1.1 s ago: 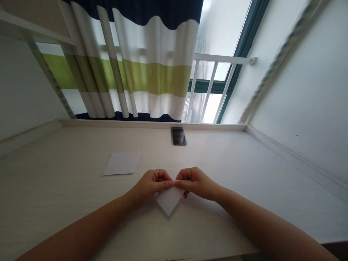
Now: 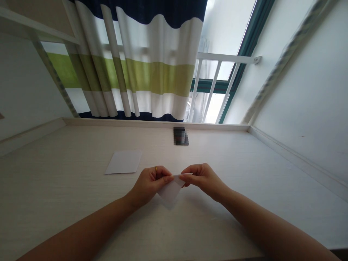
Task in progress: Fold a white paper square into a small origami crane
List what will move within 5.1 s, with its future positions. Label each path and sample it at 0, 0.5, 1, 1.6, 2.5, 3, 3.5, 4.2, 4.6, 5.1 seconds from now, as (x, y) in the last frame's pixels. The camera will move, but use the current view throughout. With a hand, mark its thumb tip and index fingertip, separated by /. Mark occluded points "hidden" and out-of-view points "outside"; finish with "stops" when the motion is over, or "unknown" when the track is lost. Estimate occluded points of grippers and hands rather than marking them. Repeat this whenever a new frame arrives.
folded white origami paper: (171, 190) (171, 191) (169, 186) (170, 193) (169, 202) (157, 179) (167, 191) (170, 202) (174, 199) (176, 183)
left hand: (174, 176)/(172, 179) (174, 176)/(172, 179) (170, 173)/(168, 175) (175, 179)/(172, 181) (177, 186)/(174, 186) (163, 168)/(159, 169) (173, 177)/(169, 179) (179, 186)/(177, 191) (177, 185)/(174, 192) (173, 172)/(173, 176)
right hand: (180, 176)/(179, 179) (182, 174)/(181, 177) (189, 162)/(187, 167) (185, 176)/(188, 185) (180, 185)/(185, 193) (196, 161)/(201, 170) (181, 175)/(185, 182) (180, 181)/(186, 187) (185, 178)/(192, 184) (185, 172)/(189, 178)

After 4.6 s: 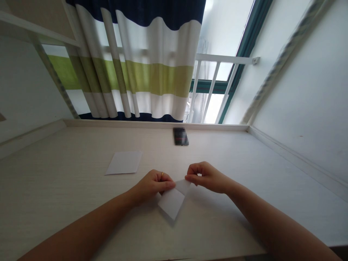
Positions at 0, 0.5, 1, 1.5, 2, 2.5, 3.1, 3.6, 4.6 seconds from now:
folded white origami paper: (174, 199) (175, 182) (177, 173) (179, 184) (176, 185) (175, 186) (174, 186) (175, 188) (174, 191)
left hand: (177, 184)/(174, 191) (173, 172)/(173, 176) (176, 174)/(179, 176) (178, 181)/(178, 184) (176, 176)/(174, 180) (173, 172)/(177, 179) (172, 171)/(174, 178) (172, 171)/(174, 180) (175, 175)/(175, 183)
right hand: (185, 178)/(192, 184) (184, 172)/(188, 177) (177, 191)/(178, 192) (180, 168)/(181, 166) (182, 173)/(179, 175) (184, 176)/(178, 177) (185, 178)/(177, 182) (187, 178)/(178, 183) (175, 182)/(180, 184)

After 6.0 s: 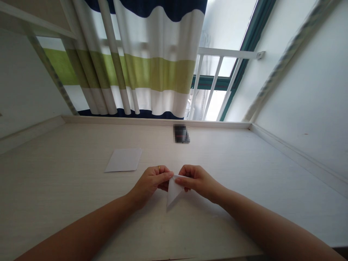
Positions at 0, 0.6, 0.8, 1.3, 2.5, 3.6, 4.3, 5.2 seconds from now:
right hand: (175, 179)/(180, 182) (175, 179)/(180, 183) (175, 180)/(181, 183) (174, 182)/(180, 184) (177, 179)/(179, 184) (181, 172)/(184, 182) (191, 158)/(192, 165) (181, 181)/(184, 184)

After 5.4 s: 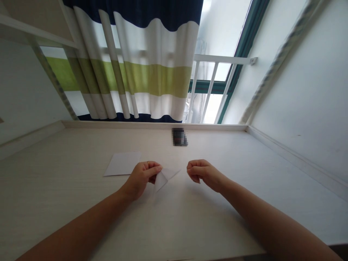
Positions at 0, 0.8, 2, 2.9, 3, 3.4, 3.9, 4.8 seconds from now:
folded white origami paper: (163, 179) (174, 185) (181, 169) (182, 172) (182, 171) (180, 172) stops
left hand: (164, 166)/(162, 170) (172, 173)/(170, 178) (179, 167)/(174, 167) (180, 169)/(176, 164) (180, 168)/(176, 163) (180, 171)/(176, 164) stops
right hand: (189, 170)/(194, 173) (179, 174)/(183, 177) (181, 170)/(184, 176) (183, 180)/(185, 174) (182, 179)/(184, 173) (182, 178)/(184, 174) (181, 180)/(184, 174) (182, 177)/(184, 173)

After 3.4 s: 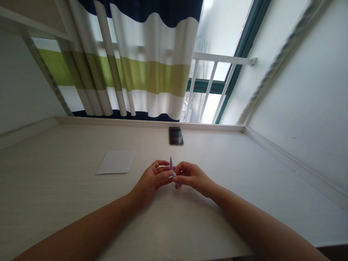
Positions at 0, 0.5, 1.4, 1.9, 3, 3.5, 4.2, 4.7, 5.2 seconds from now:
folded white origami paper: (173, 173) (172, 172) (174, 174) (174, 175) (179, 179) (180, 182) (174, 177) (172, 182) (171, 185)
left hand: (173, 171)/(169, 163) (173, 173)/(170, 164) (173, 172)/(171, 164) (173, 172)/(172, 166) (172, 169)/(172, 164) (177, 174)/(178, 173) (171, 168)/(170, 170) (173, 171)/(171, 174) (173, 170)/(171, 175)
right hand: (173, 179)/(177, 174) (173, 181)/(176, 174) (174, 178)/(177, 174) (174, 177)/(176, 174) (180, 176)/(174, 173) (180, 175)/(173, 171) (181, 164)/(173, 167) (174, 172)/(172, 175) (173, 173)/(173, 178)

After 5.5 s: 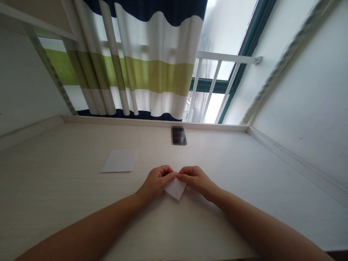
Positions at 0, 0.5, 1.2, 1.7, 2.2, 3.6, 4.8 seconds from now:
folded white origami paper: (176, 188) (177, 187) (176, 186) (180, 179) (184, 183) (176, 173) (181, 168)
left hand: (178, 172)/(175, 178) (178, 171)/(175, 177) (177, 169)/(176, 175) (179, 173)/(179, 174) (175, 167)/(173, 163) (174, 169)/(166, 164) (176, 170)/(173, 164)
right hand: (177, 175)/(179, 181) (178, 175)/(181, 180) (177, 175)/(180, 181) (182, 169)/(185, 175) (183, 175)/(187, 178) (182, 163)/(183, 167) (186, 166)/(186, 162)

